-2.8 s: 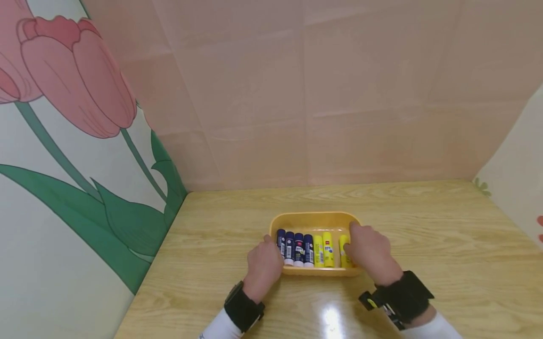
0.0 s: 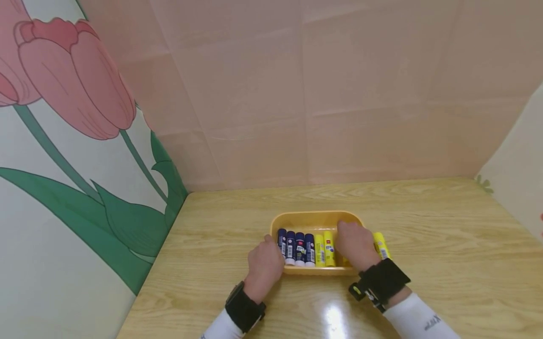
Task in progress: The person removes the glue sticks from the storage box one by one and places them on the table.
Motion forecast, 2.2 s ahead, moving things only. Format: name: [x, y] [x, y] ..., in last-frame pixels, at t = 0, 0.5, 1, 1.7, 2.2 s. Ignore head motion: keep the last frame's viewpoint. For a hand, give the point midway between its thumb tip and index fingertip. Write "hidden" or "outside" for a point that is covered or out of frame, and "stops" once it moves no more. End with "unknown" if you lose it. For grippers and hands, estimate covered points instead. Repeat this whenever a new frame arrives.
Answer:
yellow glue stick: [344, 250] [345, 245] [346, 239] [352, 236] hidden
right hand: [356, 238] [356, 233] [357, 227] [361, 223] unknown

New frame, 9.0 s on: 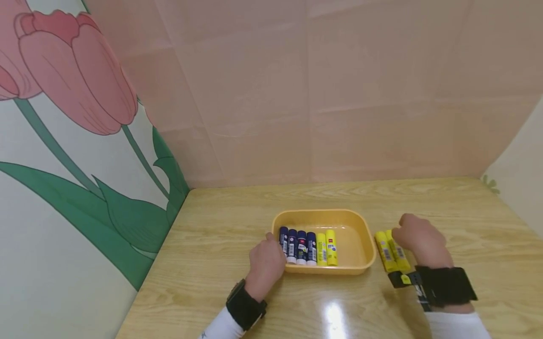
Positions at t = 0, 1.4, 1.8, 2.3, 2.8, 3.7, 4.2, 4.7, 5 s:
right hand: [416, 232] [378, 224] [372, 224] [362, 229] [360, 231] [353, 234] [350, 237] stops

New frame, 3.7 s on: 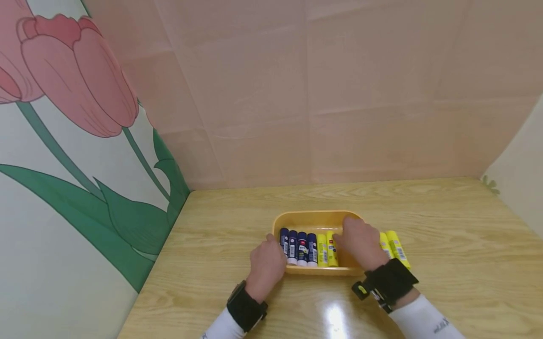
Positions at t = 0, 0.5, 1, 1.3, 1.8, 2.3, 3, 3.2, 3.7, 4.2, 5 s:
yellow glue stick: [333, 249] [332, 249] [333, 249] [334, 250] [340, 251] [340, 251] [339, 243] [339, 241] [341, 238] [345, 237] [350, 237]
right hand: [354, 235] [350, 237] [348, 238] [347, 238] [350, 239] [352, 239] [350, 233] [350, 231] [352, 227] [354, 224] [357, 224]

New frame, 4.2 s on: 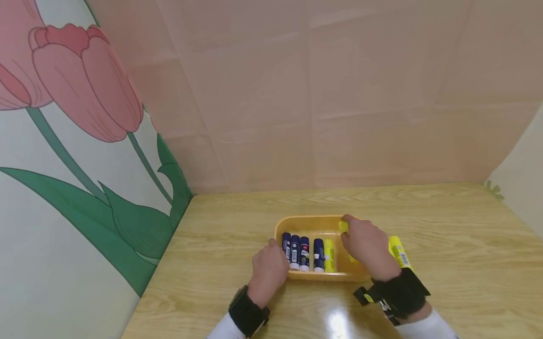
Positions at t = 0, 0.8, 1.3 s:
yellow glue stick: [348, 241] [353, 241] [361, 241]

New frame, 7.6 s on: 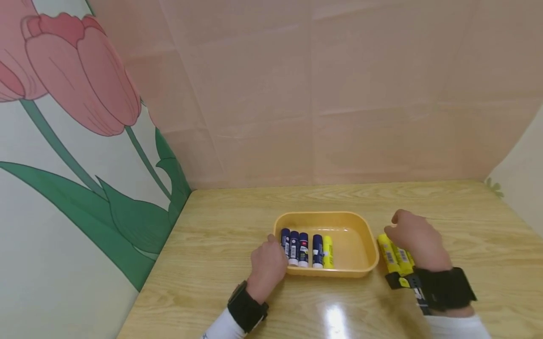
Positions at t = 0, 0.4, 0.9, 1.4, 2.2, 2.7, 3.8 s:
right hand: [407, 227] [400, 226] [389, 227] [368, 229] [338, 239] [336, 239] [342, 241]

